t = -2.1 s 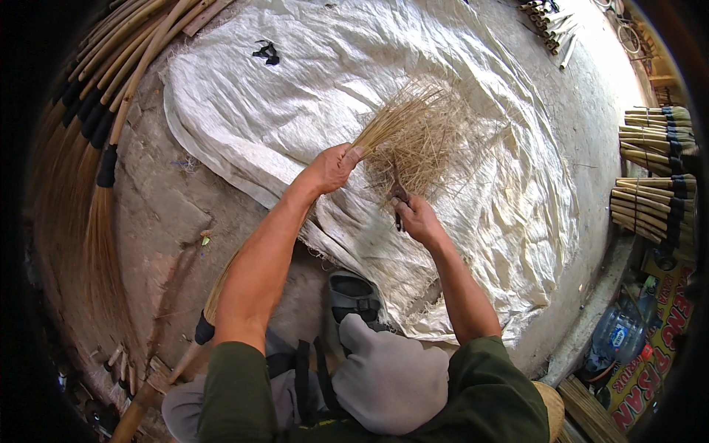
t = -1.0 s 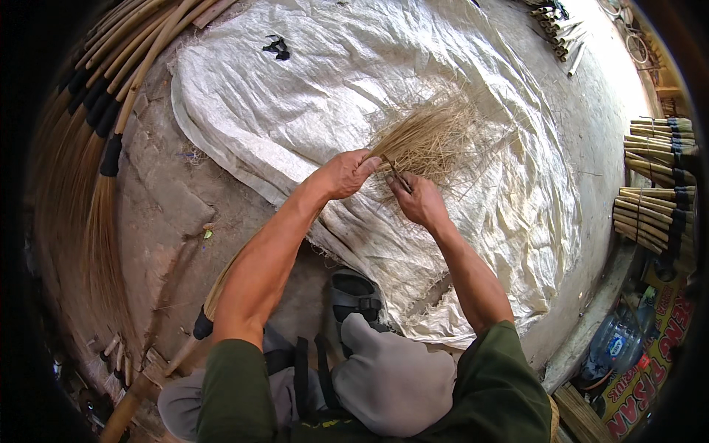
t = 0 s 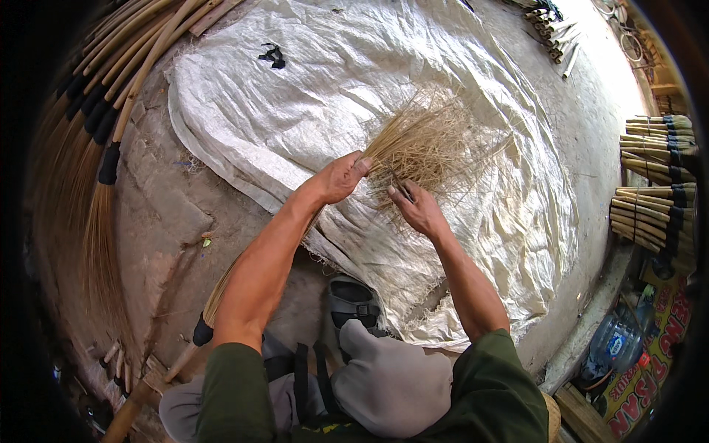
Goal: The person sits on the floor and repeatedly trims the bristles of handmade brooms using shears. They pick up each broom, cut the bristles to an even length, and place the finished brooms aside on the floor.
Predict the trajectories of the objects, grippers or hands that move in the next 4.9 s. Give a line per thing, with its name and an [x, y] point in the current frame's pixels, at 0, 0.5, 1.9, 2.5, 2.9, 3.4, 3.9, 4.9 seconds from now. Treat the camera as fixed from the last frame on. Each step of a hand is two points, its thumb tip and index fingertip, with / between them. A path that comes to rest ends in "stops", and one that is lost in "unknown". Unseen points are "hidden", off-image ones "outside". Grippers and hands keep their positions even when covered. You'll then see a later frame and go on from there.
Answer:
straw broom with wooden handle and black binding: [205, 328] [204, 327] [205, 328] [203, 329] [202, 331] [201, 334] [220, 352] [98, 134]
left hand: [372, 160]/[368, 163] [375, 163]/[373, 170] [376, 168]/[373, 181] [378, 168]/[372, 185] [381, 171]/[374, 188] [383, 172]/[377, 177] [375, 200]/[354, 146] [119, 216]/[113, 213]
right hand: [389, 191]/[402, 198] [387, 194]/[401, 200] [388, 194]/[399, 198] [386, 190]/[396, 197] [389, 191]/[401, 193] [394, 190]/[402, 196] [316, 257]/[305, 216] [278, 202]/[273, 174]

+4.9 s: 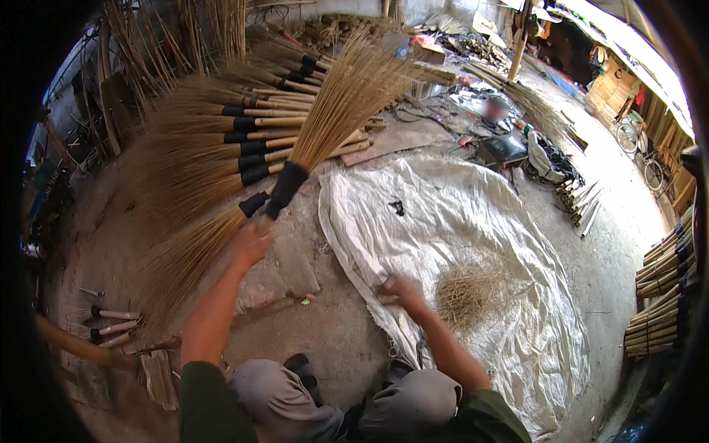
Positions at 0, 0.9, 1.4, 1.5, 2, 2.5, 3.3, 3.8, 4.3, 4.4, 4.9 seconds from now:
straw broom with wooden handle and black binding: [290, 181] [486, 247] [491, 199] [469, 156] [185, 175] [100, 298] [98, 310] stops
straw broom with wooden handle and black binding: [253, 205] [253, 205] [253, 205] [253, 205] [253, 205] [253, 205] [253, 205] [258, 155] [272, 94] [285, 100] [364, 284]
left hand: [272, 237]/[261, 233] [381, 243]/[375, 245] [388, 264]/[381, 255] [393, 284]/[386, 275] [255, 232]/[255, 240] [163, 308]/[167, 315] [155, 316]/[151, 314] [215, 323]/[219, 322] [233, 74]/[236, 75] [320, 30]/[303, 28] [414, 261]/[408, 256]
right hand: [386, 288]/[383, 275] [464, 389]/[470, 392] [486, 364]/[494, 369] [477, 337]/[486, 342] [292, 277]/[286, 250] [291, 279]/[287, 271] [291, 200]/[279, 179] [291, 153]/[284, 133] outside/[298, 0] [314, 23]/[316, 34] [420, 264]/[412, 254]

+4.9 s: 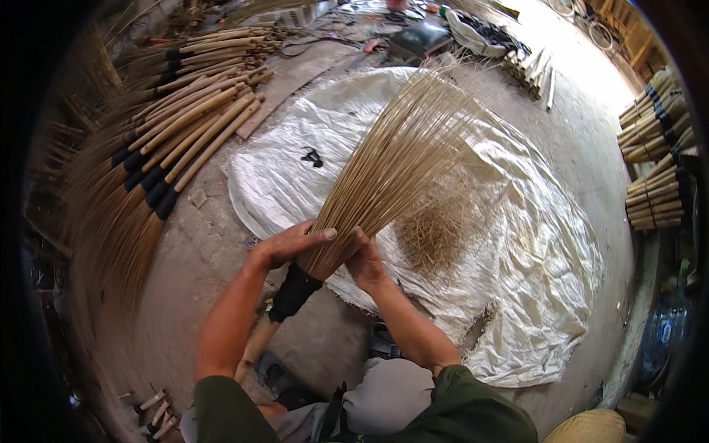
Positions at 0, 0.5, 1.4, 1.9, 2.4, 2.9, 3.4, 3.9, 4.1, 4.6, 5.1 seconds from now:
straw broom with wooden handle and black binding: [297, 288] [297, 319] [300, 344] [256, 373] [256, 373] [254, 374] [260, 376] [257, 359] [260, 363] [253, 374] [289, 347]
left hand: [339, 238]/[339, 223] [375, 242]/[345, 193] [341, 302]/[332, 287] [341, 319]/[334, 303] [331, 316]/[327, 301] [332, 318]/[325, 301] [339, 320]/[334, 304] [334, 310]/[329, 293] [339, 306]/[334, 289] [331, 320]/[319, 301] [367, 242]/[350, 234]
right hand: [353, 230]/[345, 213] [314, 278]/[312, 263] [404, 306]/[426, 279] [380, 251]/[377, 244] [366, 237]/[365, 244] [365, 232]/[364, 243] [375, 234]/[374, 245] [376, 225]/[373, 235] [381, 221]/[377, 230] [361, 232]/[361, 243] [347, 243]/[340, 247]

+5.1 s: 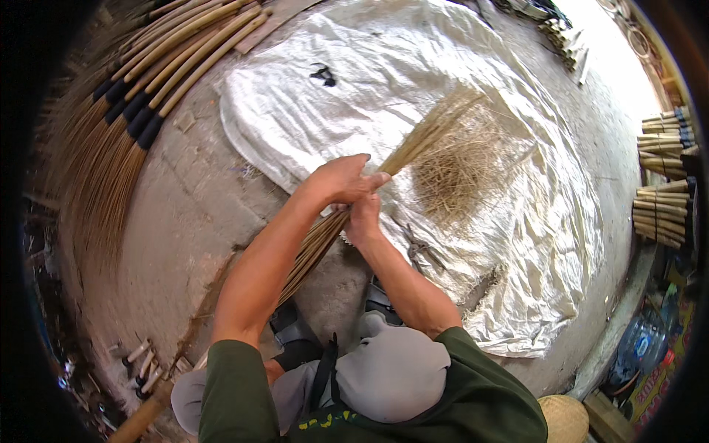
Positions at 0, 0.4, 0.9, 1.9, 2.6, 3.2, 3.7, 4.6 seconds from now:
metal shears: [419, 247] [419, 247] [419, 247] [476, 234] [444, 199] [434, 192] [437, 192] [447, 199]
straw broom with wooden handle and black binding: [282, 297] [252, 314] [294, 286] [311, 260] [251, 302] [254, 312] stops
left hand: [384, 179]/[361, 166] [418, 176]/[402, 175] [405, 156]/[390, 163] [422, 171]/[405, 175] [416, 172]/[404, 183] [414, 174]/[403, 188] [418, 174]/[408, 188] [414, 171]/[409, 182]
right hand: [357, 176]/[348, 180] [356, 200]/[357, 197] [427, 315]/[438, 294] [465, 251]/[472, 260] [434, 208]/[445, 216] [425, 199]/[439, 209] [428, 198]/[441, 209] [434, 202]/[444, 213]

